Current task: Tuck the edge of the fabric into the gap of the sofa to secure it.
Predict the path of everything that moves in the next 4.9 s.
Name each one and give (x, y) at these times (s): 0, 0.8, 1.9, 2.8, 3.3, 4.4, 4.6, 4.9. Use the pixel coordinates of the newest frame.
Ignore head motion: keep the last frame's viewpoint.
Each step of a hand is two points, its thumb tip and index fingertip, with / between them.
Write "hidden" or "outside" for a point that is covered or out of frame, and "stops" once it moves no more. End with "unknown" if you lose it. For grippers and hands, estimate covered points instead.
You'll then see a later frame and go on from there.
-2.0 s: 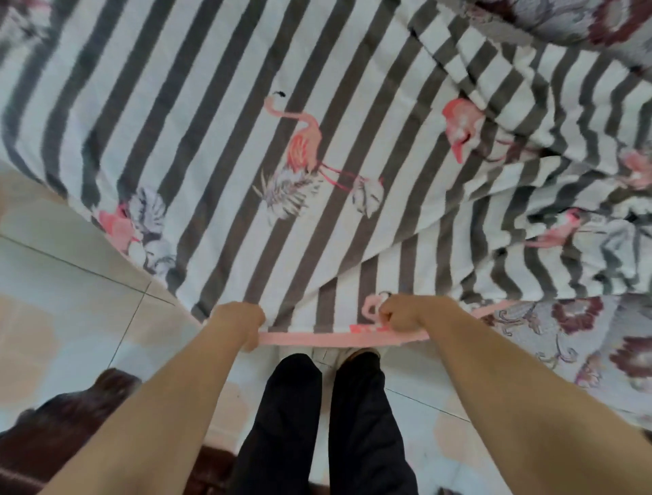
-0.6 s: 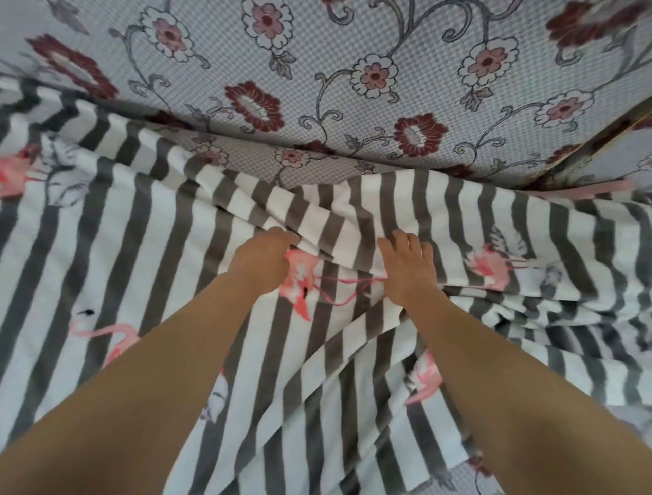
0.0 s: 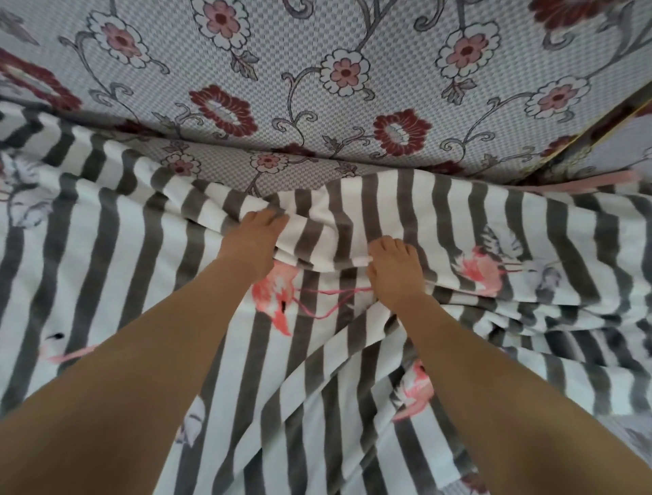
striped flamingo blanket: (285, 316) (263, 382) (294, 282) (276, 256) (276, 253) (232, 240) (210, 247) (148, 251)
left hand: (264, 249)/(284, 210) (205, 307)/(219, 303) (275, 166)/(277, 132) (208, 132)/(203, 125) (227, 156)/(225, 144) (209, 159)/(215, 135) (181, 175)/(184, 145) (80, 170)/(79, 137)
right hand: (374, 259)/(372, 248) (339, 380)/(335, 350) (453, 187)/(465, 185) (386, 155)/(400, 149) (360, 168)/(371, 161) (267, 164)/(278, 158) (256, 167)/(265, 149) (125, 174)/(123, 145)

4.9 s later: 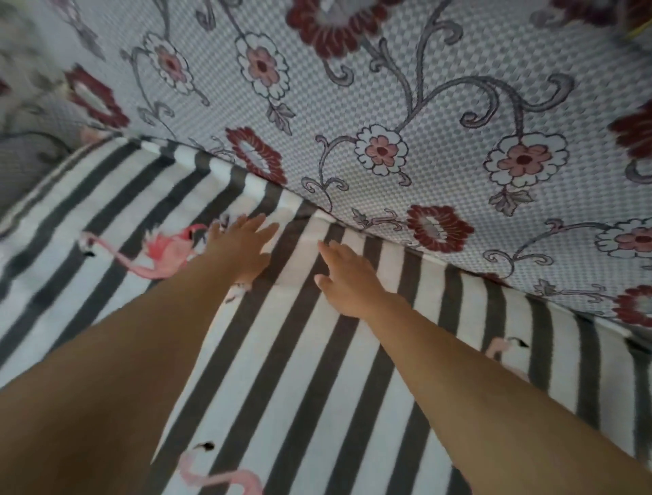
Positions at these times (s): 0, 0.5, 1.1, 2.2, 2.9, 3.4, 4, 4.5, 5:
striped flamingo blanket: (316, 367) (246, 312) (217, 292) (258, 321) (352, 370) (352, 370) outside outside outside
left hand: (267, 252)/(276, 217) (240, 202)/(236, 181) (197, 179)/(189, 163) (250, 230)/(272, 196) (243, 461)/(296, 407) outside outside outside outside
right hand: (319, 272)/(321, 238) (269, 219)/(287, 211) (264, 218)/(287, 212) (298, 232)/(319, 219) (383, 476)/(357, 420) outside outside outside outside

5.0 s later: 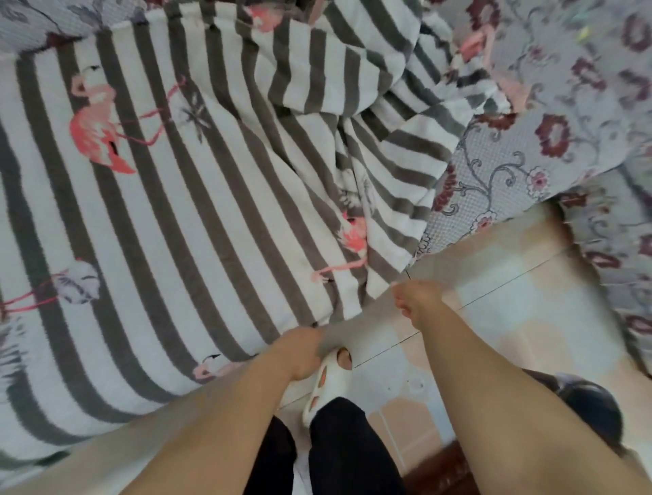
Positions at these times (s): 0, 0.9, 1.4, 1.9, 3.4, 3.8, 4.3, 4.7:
striped flamingo blanket: (224, 194) (359, 94) (373, 55) (391, 119) (405, 122) (410, 113) (483, 53) (494, 32)
left hand: (317, 351)/(327, 333) (459, 117)/(461, 109) (455, 37)/(458, 21) (429, 44)/(422, 38) (436, 56)/(424, 54) (415, 33)/(407, 14) outside outside
right hand: (393, 288)/(397, 285) (518, 130)/(523, 125) (505, 73)/(505, 64) (507, 94)/(503, 93) (463, 6)/(461, 9) outside/(483, 2) outside outside

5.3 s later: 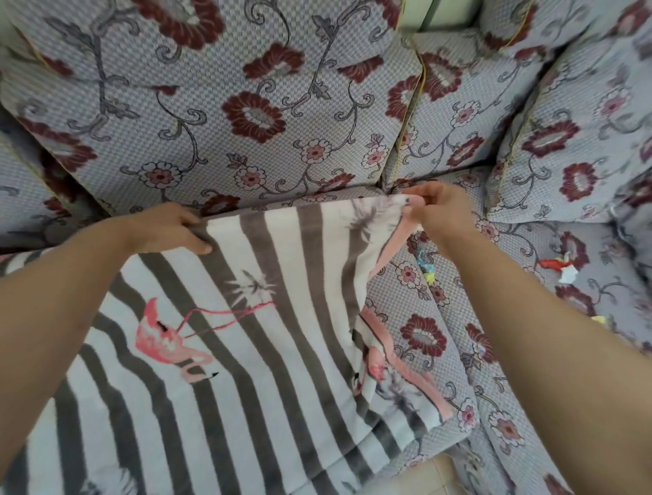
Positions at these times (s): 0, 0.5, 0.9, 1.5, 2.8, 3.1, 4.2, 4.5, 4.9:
striped flamingo blanket: (224, 357) (222, 362) (259, 322) (255, 322) (154, 364) (170, 351) (154, 355) (148, 358) (147, 352)
left hand: (215, 249)/(204, 243) (201, 234)/(195, 230) (237, 190)/(232, 189) (254, 213)/(252, 203) outside outside outside outside outside
right hand: (407, 210)/(403, 198) (388, 217)/(382, 221) (369, 182)/(372, 186) (346, 187)/(358, 180) (107, 249)/(112, 250) (123, 230)/(127, 229) (42, 267)/(34, 252) (1, 275)/(9, 258) (3, 275)/(12, 257)

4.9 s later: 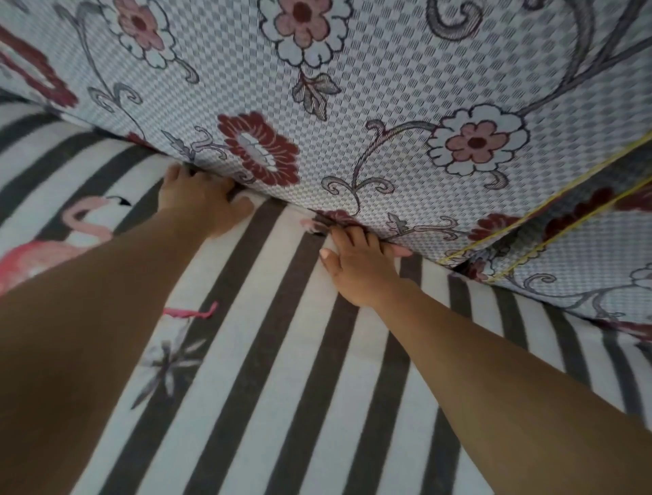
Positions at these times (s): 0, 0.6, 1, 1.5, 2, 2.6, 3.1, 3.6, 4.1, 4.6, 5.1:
striped flamingo blanket: (295, 357) (322, 376) (316, 386) (316, 386) (316, 386) (316, 386) (320, 413) outside outside outside outside
left hand: (247, 199)/(229, 179) (312, 237)/(318, 217) (320, 279)/(358, 238) outside/(459, 464) outside outside outside outside outside outside outside
right hand: (324, 248)/(333, 225) (373, 273)/(389, 251) (414, 337)/(412, 292) outside/(540, 492) outside outside outside outside outside outside outside

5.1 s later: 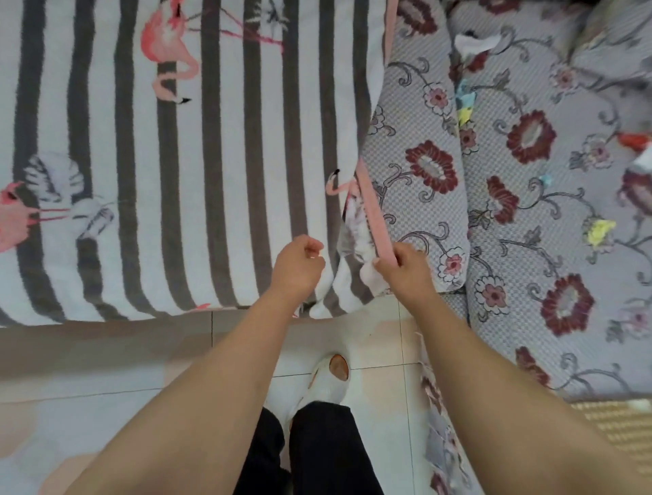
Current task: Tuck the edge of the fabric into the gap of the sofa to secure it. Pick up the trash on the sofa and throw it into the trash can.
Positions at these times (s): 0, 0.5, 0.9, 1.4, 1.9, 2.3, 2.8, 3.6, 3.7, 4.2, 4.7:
striped flamingo blanket: (183, 163) (226, 155) (226, 155) (233, 113) (260, 67) (263, 84) (257, 97) (267, 50) (263, 44) (261, 115) (261, 115)
white tissue scrap: (476, 44) (476, 44) (476, 44) (476, 44) (476, 44) hidden hidden hidden hidden (467, 49) (531, 84)
left hand: (316, 257)/(322, 247) (366, 267)/(367, 240) (379, 194)/(383, 178) (345, 93)/(355, 70) (368, 65)/(379, 41) (383, 41)/(384, 8) (386, 39)/(384, 15) outside outside (437, 55)/(441, 32) (461, 122)/(472, 99)
right hand: (376, 260)/(380, 261) (435, 298)/(436, 296) (440, 205)/(434, 204) (385, 94)/(392, 101) outside outside outside outside outside (488, 77)/(461, 61) (536, 105)/(525, 102)

